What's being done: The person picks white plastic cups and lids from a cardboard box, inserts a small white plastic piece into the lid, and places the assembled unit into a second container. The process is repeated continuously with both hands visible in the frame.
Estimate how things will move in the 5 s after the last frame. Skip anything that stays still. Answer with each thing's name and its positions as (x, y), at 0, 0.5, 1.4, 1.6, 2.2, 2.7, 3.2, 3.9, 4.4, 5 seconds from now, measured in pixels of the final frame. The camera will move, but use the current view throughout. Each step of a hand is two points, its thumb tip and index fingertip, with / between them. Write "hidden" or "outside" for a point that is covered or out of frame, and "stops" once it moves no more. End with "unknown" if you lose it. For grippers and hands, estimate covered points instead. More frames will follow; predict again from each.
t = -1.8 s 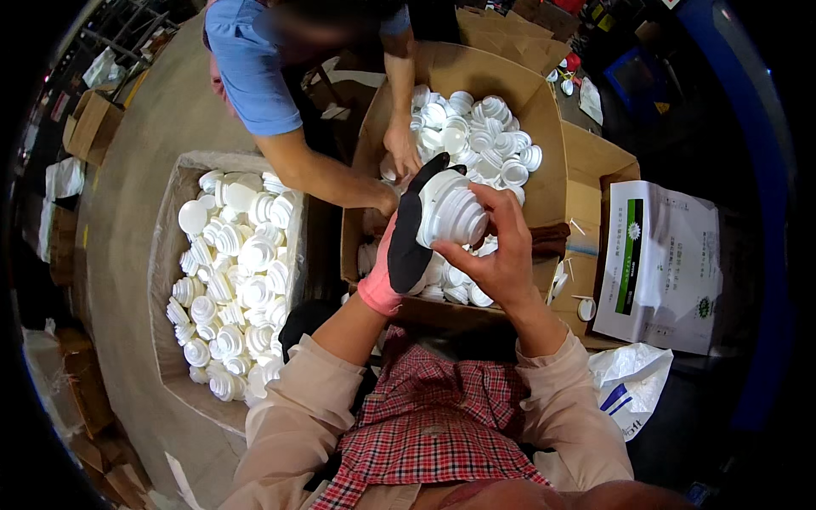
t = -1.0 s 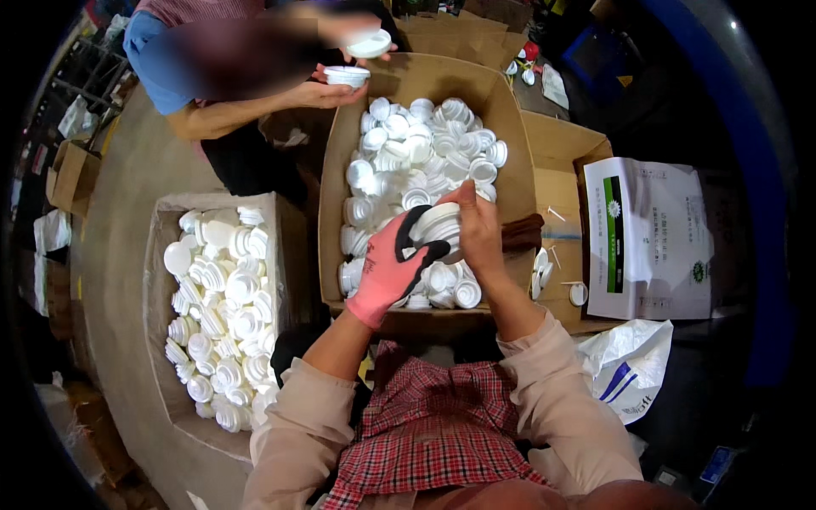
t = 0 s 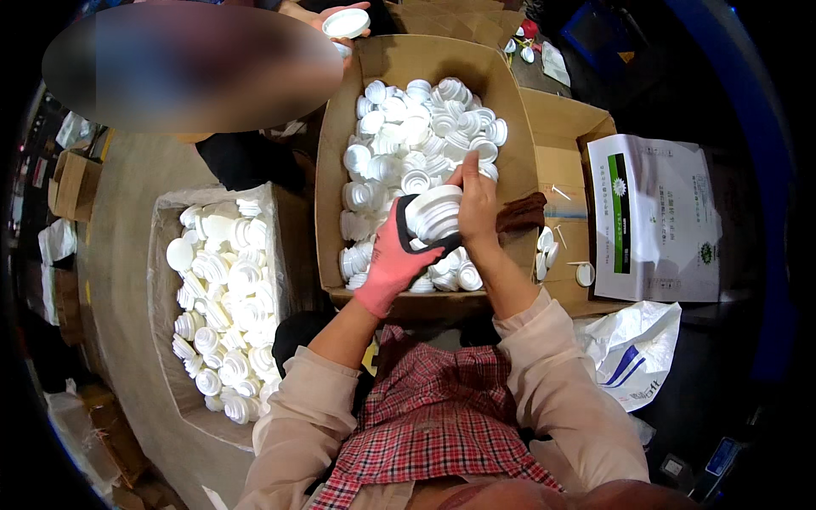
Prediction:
white ribbed plastic cup with lid: (435, 213) (397, 199) (433, 228) (446, 261) (193, 329) hidden hidden hidden hidden hidden
brown cloth: (522, 213) (522, 213) (432, 196) (429, 226) (532, 179) (531, 209) stops
bunch of white plastic lids: (546, 252) (546, 252) (546, 252) (546, 252) (546, 252) (540, 251) (557, 250) (421, 207) (423, 231) hidden
left hand: (442, 246)/(422, 200) (380, 200)/(394, 184) (431, 222)/(428, 196) (450, 268)/(437, 227) (210, 309)/(193, 308) (408, 254)/(408, 230) (426, 259)/(425, 232) (434, 230)/(408, 173) (404, 211)/(369, 159) (382, 224)/(375, 198)
right hand: (475, 152)/(449, 195) (459, 164)/(441, 170) (461, 213)/(453, 189) (443, 226)/(431, 214) (545, 196)/(553, 166) (531, 261)/(550, 240) (560, 254)/(562, 254) (428, 242)/(425, 228) (444, 227)/(448, 229) (654, 318)/(659, 304)

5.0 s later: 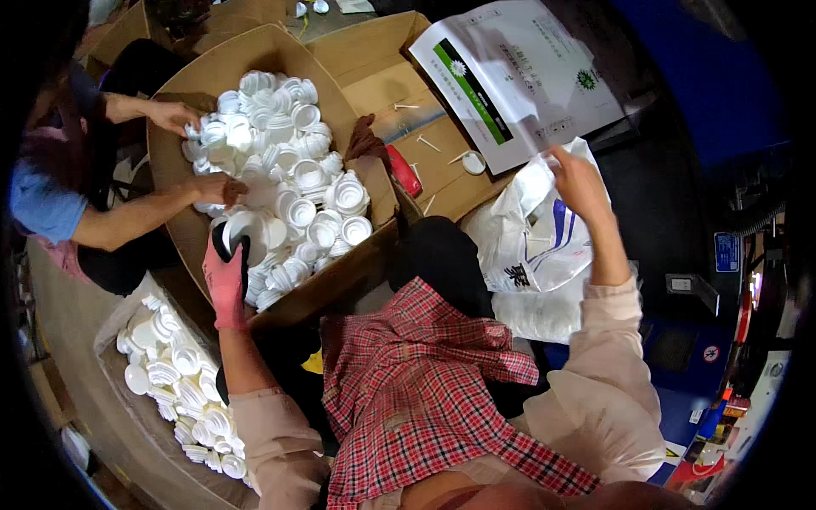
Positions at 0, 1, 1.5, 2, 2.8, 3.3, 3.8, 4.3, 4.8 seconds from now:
brown cloth: (365, 140) (365, 140) (365, 140) (365, 140) (365, 140) (365, 140) (365, 140) (366, 143) (266, 257)
white plastic bag with blue print: (542, 223) (560, 209) stops
white round plastic lid: (473, 162) (400, 137) hidden hidden hidden hidden hidden hidden hidden
white round plastic lid: hidden (350, 107) (350, 107) (358, 109) (184, 208) (277, 459) (165, 337) (99, 375) (108, 348)
left hand: (237, 244)/(220, 226) (259, 268)/(251, 240) (280, 262)/(269, 230) (287, 260)/(277, 226) (288, 248)/(247, 210) (316, 298)/(302, 226) (200, 254)/(205, 225) (243, 242)/(220, 222) (237, 245)/(218, 229)
right hand: (548, 166)/(545, 151) (409, 143)/(406, 140) (345, 127)/(341, 118) (347, 134)/(343, 126) (290, 167)/(285, 159) (309, 196)/(305, 226) (452, 156)/(459, 126) (366, 110)/(376, 118) (260, 257)/(246, 252)

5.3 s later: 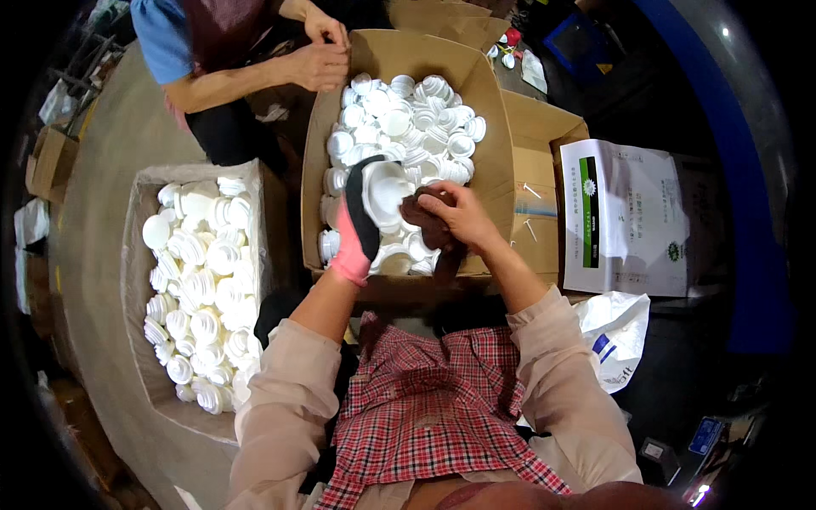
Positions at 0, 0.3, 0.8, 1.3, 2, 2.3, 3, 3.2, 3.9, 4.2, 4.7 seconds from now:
brown cloth: (433, 226) (470, 207) (402, 234) (411, 235) (403, 217) (453, 210) (389, 211) (387, 207) (383, 215) (439, 253) (426, 212)
white round plastic lid: hidden (443, 200) (391, 215) (377, 193) (374, 209) hidden hidden hidden hidden hidden hidden
white round plastic lid: hidden hidden hidden hidden hidden hidden hidden (360, 178) (368, 203) (346, 159) hidden
left hand: (377, 185)/(389, 167) (344, 170)/(350, 154) (332, 170)/(338, 165) (362, 192)/(372, 143) (373, 192)/(381, 169) (401, 183)/(378, 160) (348, 178)/(328, 158) (355, 180)/(359, 150) (384, 204)/(365, 165) (354, 169)/(338, 150) (379, 185)/(385, 172)
right hand: (421, 201)/(424, 195) (451, 196)/(465, 188) (394, 219)/(403, 209) (399, 196)/(396, 195) (400, 184)/(393, 172) (435, 190)/(446, 181) (376, 189)/(379, 175) (383, 175)/(394, 164) (381, 173)/(378, 161) (422, 240)/(409, 231) (415, 195)/(409, 181)

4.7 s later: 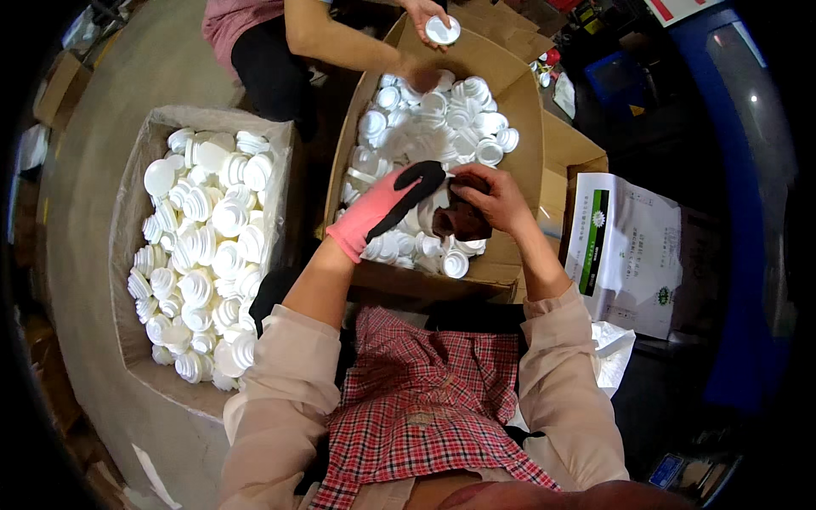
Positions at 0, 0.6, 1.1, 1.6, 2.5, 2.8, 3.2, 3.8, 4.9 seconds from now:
brown cloth: (464, 214) (415, 229) (583, 196) (529, 246) stops
white round plastic lid: (436, 201) (425, 180) (382, 162) (399, 169) (427, 184) (429, 189) (436, 190) (443, 181) (435, 190)
white ribbed plastic cup: hidden hidden hidden (465, 233) (488, 184) (452, 189) (459, 191) (461, 183) (438, 185)
left hand: (428, 178)/(432, 166) (394, 162)/(422, 158) (366, 143)/(395, 136) (361, 137)/(412, 141) (452, 212)/(431, 152) (461, 216)/(454, 160) (465, 214)/(458, 155) (471, 206)/(466, 163) (418, 173)/(438, 174)
right hand: (453, 194)/(449, 178) (404, 214)/(408, 199) (598, 177)/(599, 176) (473, 230)/(474, 226) (478, 205)/(490, 164) (450, 221)/(456, 174) (454, 221)/(467, 173) (461, 220)/(471, 169) (441, 231)/(452, 162)

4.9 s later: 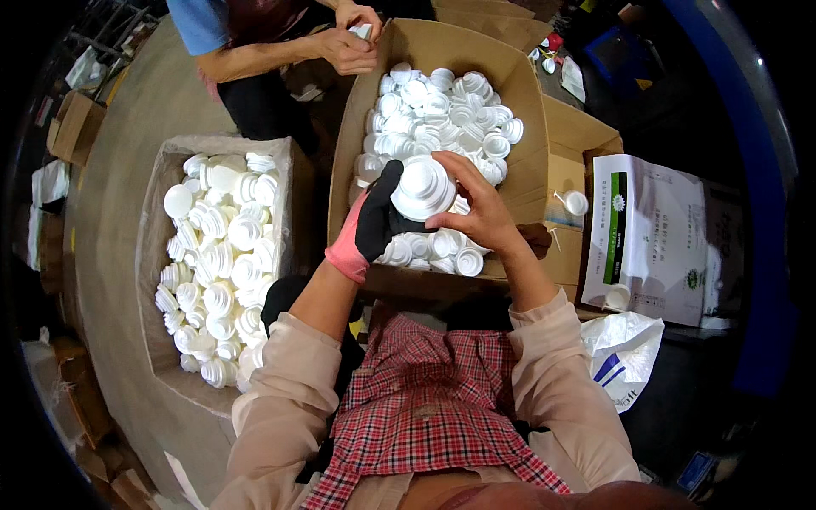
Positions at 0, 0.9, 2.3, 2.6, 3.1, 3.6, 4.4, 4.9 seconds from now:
white round plastic lid: (421, 189) (194, 199) hidden hidden hidden hidden hidden hidden
white ribbed plastic cup: (423, 184) (194, 197) hidden hidden hidden hidden hidden hidden
white round plastic lid: hidden (429, 212) (401, 187) (419, 184) (422, 184) (424, 183) (440, 178) (424, 197)
white ribbed plastic cup: hidden hidden (443, 181) (471, 181) (445, 185) (446, 186) (440, 175) (427, 194)
left hand: (399, 173)/(424, 172) (294, 172)/(327, 150) (418, 196)/(400, 157) (433, 195)/(421, 156) (444, 201)/(433, 146) (443, 196)/(434, 150) (414, 169)/(435, 168) (410, 184)/(423, 175)
right hand: (430, 228)/(436, 158) (438, 204)/(446, 191) (459, 191)/(454, 157) (462, 207)/(478, 152) (435, 217)/(458, 165) (431, 224)/(452, 167) (503, 152)/(455, 149) (427, 246)/(442, 167)

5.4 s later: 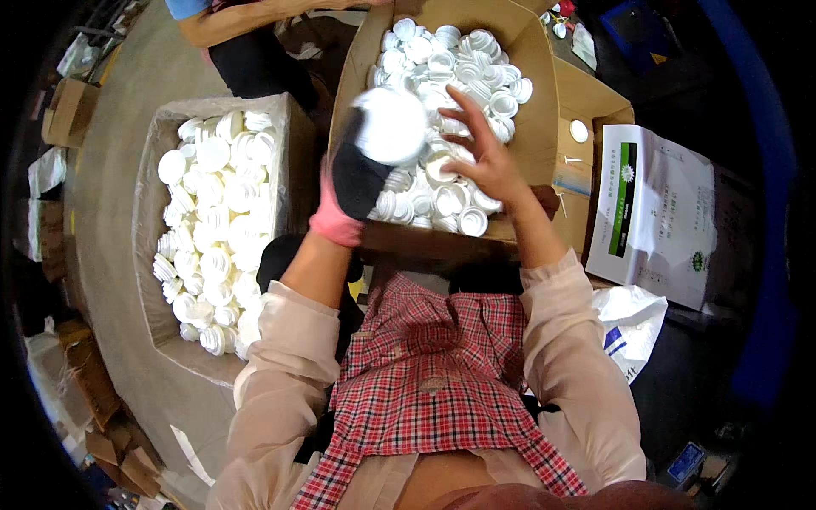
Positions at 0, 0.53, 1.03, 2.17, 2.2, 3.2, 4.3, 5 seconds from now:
white round plastic lid: (389, 126) (217, 165) hidden hidden hidden hidden hidden hidden
white ribbed plastic cup: (390, 124) (216, 163) hidden hidden hidden hidden hidden hidden
white round plastic lid: hidden (447, 171) (384, 141) (397, 123) (400, 126) (416, 134) (416, 131) (466, 137)
white ribbed plastic cup: hidden hidden hidden (436, 178) (438, 176) (448, 129) (440, 133) (471, 154)
left hand: (375, 157)/(375, 120) (336, 102)/(368, 98) (313, 108)/(369, 94) (380, 114)/(377, 73) (384, 117)/(379, 74) (430, 143)/(419, 100) (406, 124)/(425, 93) (469, 173)/(455, 124)
right hand: (440, 167)/(449, 104) (452, 184)/(451, 179) (453, 140)/(446, 123) (440, 211)/(432, 140) (441, 209)/(432, 138) (443, 172)/(469, 103) (441, 176)/(450, 108) (513, 109)/(479, 132)

